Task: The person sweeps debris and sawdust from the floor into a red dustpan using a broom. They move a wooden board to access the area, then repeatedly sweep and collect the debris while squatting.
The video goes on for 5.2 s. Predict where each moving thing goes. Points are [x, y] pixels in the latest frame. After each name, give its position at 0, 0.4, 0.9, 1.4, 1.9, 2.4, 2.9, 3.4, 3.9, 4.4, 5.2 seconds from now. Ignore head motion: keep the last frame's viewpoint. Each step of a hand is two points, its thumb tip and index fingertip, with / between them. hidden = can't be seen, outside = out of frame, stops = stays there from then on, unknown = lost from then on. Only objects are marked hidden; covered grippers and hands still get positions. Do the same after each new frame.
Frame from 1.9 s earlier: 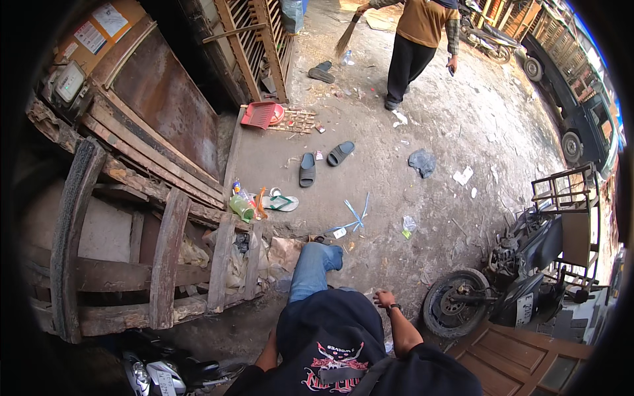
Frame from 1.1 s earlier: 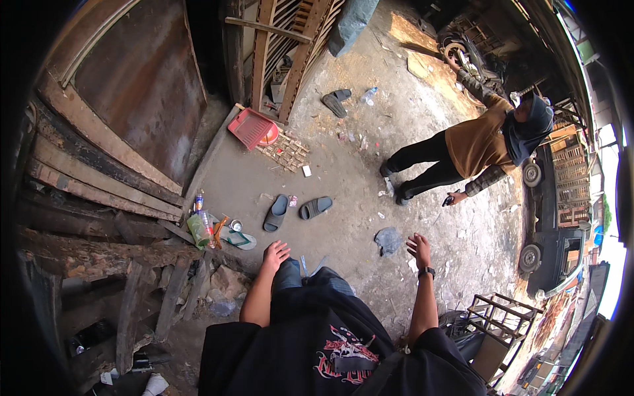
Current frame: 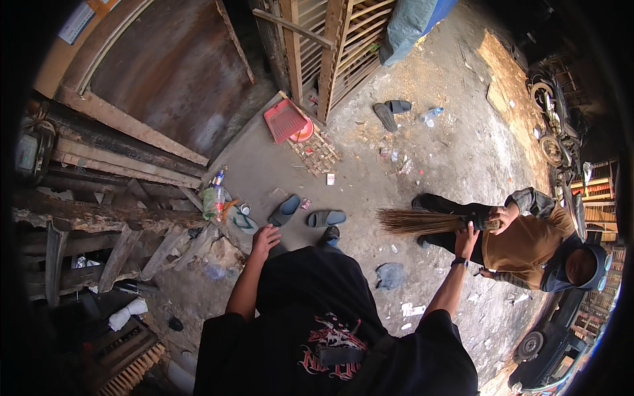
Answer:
stick broom with black binding: [436, 222] [417, 212] [290, 152] [267, 153] [264, 130] [266, 125] [271, 158] [279, 196] [293, 178] [321, 153] [326, 165]
red plastic dustpan: [284, 120] [284, 120] [284, 120] [275, 116] [284, 120] [285, 121] [269, 104] [281, 131] [410, 243] [407, 289] [246, 313]
left hand: [267, 227]/[272, 225] [290, 227]/[293, 225] [298, 173]/[291, 153] [281, 160]/[280, 159] [280, 145]/[283, 145] [279, 138]/[281, 139] [278, 169]/[281, 164] [284, 200]/[283, 189] [296, 188]/[303, 177] [321, 180]/[327, 178] [301, 185]/[311, 186]
right hand: [472, 223]/[476, 216] [455, 214]/[459, 210] [277, 153]/[282, 139] [285, 125]/[284, 123] [276, 117]/[278, 113] [276, 107]/[274, 106] [270, 90]/[269, 88] [288, 116]/[283, 102] [427, 267]/[439, 262] [415, 315]/[432, 318] [220, 331]/[222, 346]

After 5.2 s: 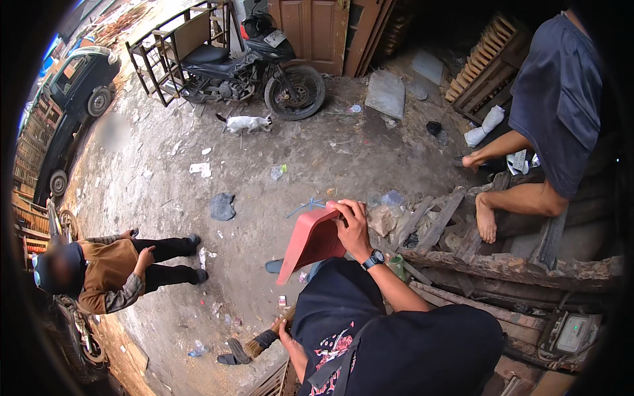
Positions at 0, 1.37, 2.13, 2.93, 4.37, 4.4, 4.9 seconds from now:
stick broom with black binding: [271, 335] [263, 222] [256, 233] [263, 235] [258, 203] stops
red plastic dustpan: [312, 243] [296, 160] [267, 175] [323, 142] [277, 172] [278, 171] [269, 164]
left hand: [288, 324]/[281, 321] [274, 235]/[272, 219] [275, 246]/[268, 222] [272, 251]/[272, 225] [269, 214]/[262, 190] [271, 212]/[264, 188] [267, 209]/[258, 188]
right hand: [340, 218]/[336, 205] [315, 190]/[320, 192] [288, 205]/[298, 207] [343, 172]/[355, 179] [305, 185]/[323, 179] [307, 184]/[325, 177] [299, 176]/[310, 167]

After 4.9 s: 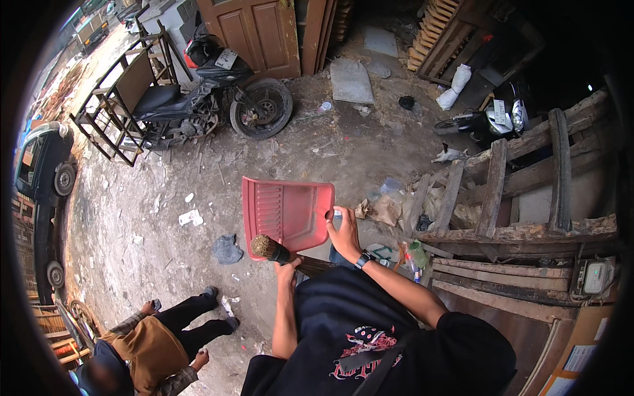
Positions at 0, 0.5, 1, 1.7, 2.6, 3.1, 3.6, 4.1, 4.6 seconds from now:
stick broom with black binding: [287, 257] [275, 265] [270, 282] [336, 273] [419, 119] [422, 130] [409, 165] [410, 159] [416, 100]
red plastic dustpan: [287, 216] [286, 223] [268, 237] [243, 246] [296, 192] [310, 180] [320, 129] [338, 113] [359, 81]
left hand: [301, 262]/[280, 240] [297, 266]/[286, 253] [286, 284]/[270, 264] [258, 286]/[237, 268] [302, 227]/[276, 216] [308, 210]/[282, 204] [312, 151]/[284, 152] [326, 126]/[320, 124] [348, 86]/[346, 87]
right hand: [329, 222]/[337, 208] [276, 280]/[274, 253] [270, 298]/[262, 271] [333, 282]/[336, 258] [399, 96]/[407, 80] [399, 101]/[408, 89] [402, 167]/[412, 158] [402, 155]/[408, 156] [413, 93]/[419, 91]

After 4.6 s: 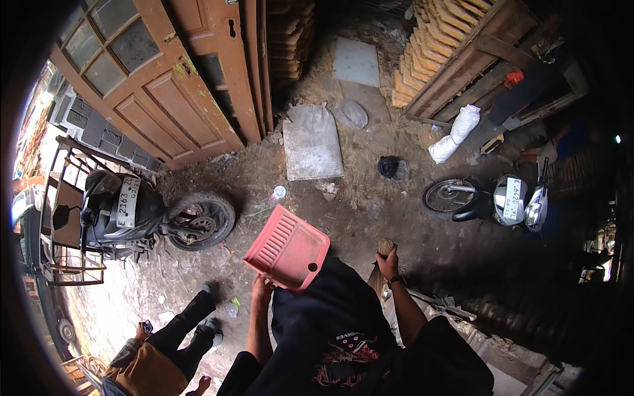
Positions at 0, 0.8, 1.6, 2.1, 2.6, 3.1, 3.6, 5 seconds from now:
stick broom with black binding: [380, 269] [411, 177] [401, 67] [381, 60] [363, 55] [347, 50] hidden [342, 50]
red plastic dustpan: [288, 249] [326, 134] [358, 68] [365, 46] [373, 35] [365, 38] [347, 27] [333, 31]
left hand: [269, 275]/[267, 271] [308, 147]/[313, 154] [350, 69]/[345, 75] [355, 48]/[352, 52] [361, 37]/[359, 41] [358, 43]/[354, 46] [340, 32]/[332, 32] [334, 39]/[327, 33]
right hand: [377, 255]/[389, 245] [404, 177]/[412, 174] [396, 69]/[400, 65] [370, 54]/[371, 52] [365, 51]/[368, 49] [351, 56]/[352, 53] [335, 56]/[334, 51] [351, 81]/[349, 75]

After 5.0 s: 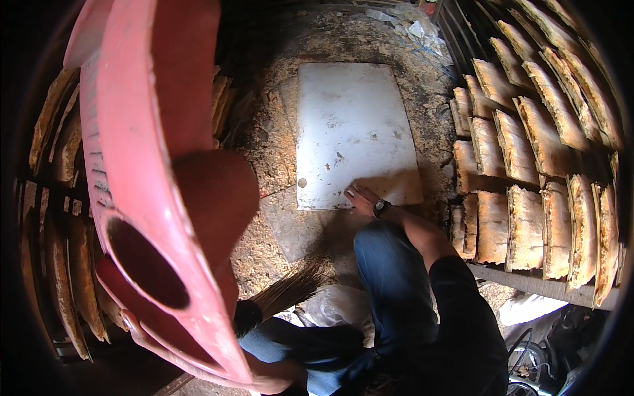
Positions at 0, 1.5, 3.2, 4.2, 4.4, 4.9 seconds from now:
red plastic dustpan: [163, 188] [130, 187] [119, 236] [178, 236] [254, 216] [264, 227]
white board with yellow underside: [355, 137] [371, 124] [351, 93] [451, 103] [461, 107] [461, 112]
left hand: [179, 285]/[115, 288] [160, 305]/[110, 296] [105, 293]/[108, 277] [159, 322]/[168, 300] [207, 287]/[213, 268] [228, 275]/[224, 260]
right hand: [352, 212]/[347, 192] [369, 192]/[359, 188] [352, 120]/[349, 105] [476, 169]/[479, 172] [484, 170]/[488, 171] [483, 181]/[495, 184]

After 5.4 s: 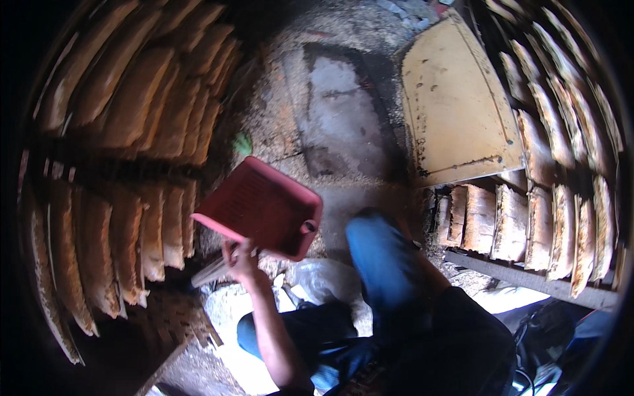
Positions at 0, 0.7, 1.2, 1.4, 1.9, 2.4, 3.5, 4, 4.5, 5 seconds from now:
stick broom with black binding: [210, 273] [210, 273] [210, 273] [210, 273] [210, 273] [210, 273] [387, 354] hidden hidden hidden
red plastic dustpan: [261, 208] [286, 296] [275, 276] [277, 284] [303, 300] [370, 247] [422, 273] stops
left hand: [247, 241]/[227, 236] [295, 306]/[279, 312] [284, 303]/[261, 301] [286, 309]/[264, 308] [308, 324]/[301, 320] [233, 266]/[243, 267] [376, 382]/[367, 368] unknown
right hand: [386, 227]/[384, 226] [357, 267]/[356, 265] [324, 262]/[321, 258] [322, 264]/[318, 260] [363, 283]/[360, 282] [410, 261]/[407, 260] [579, 332]/[583, 318] unknown

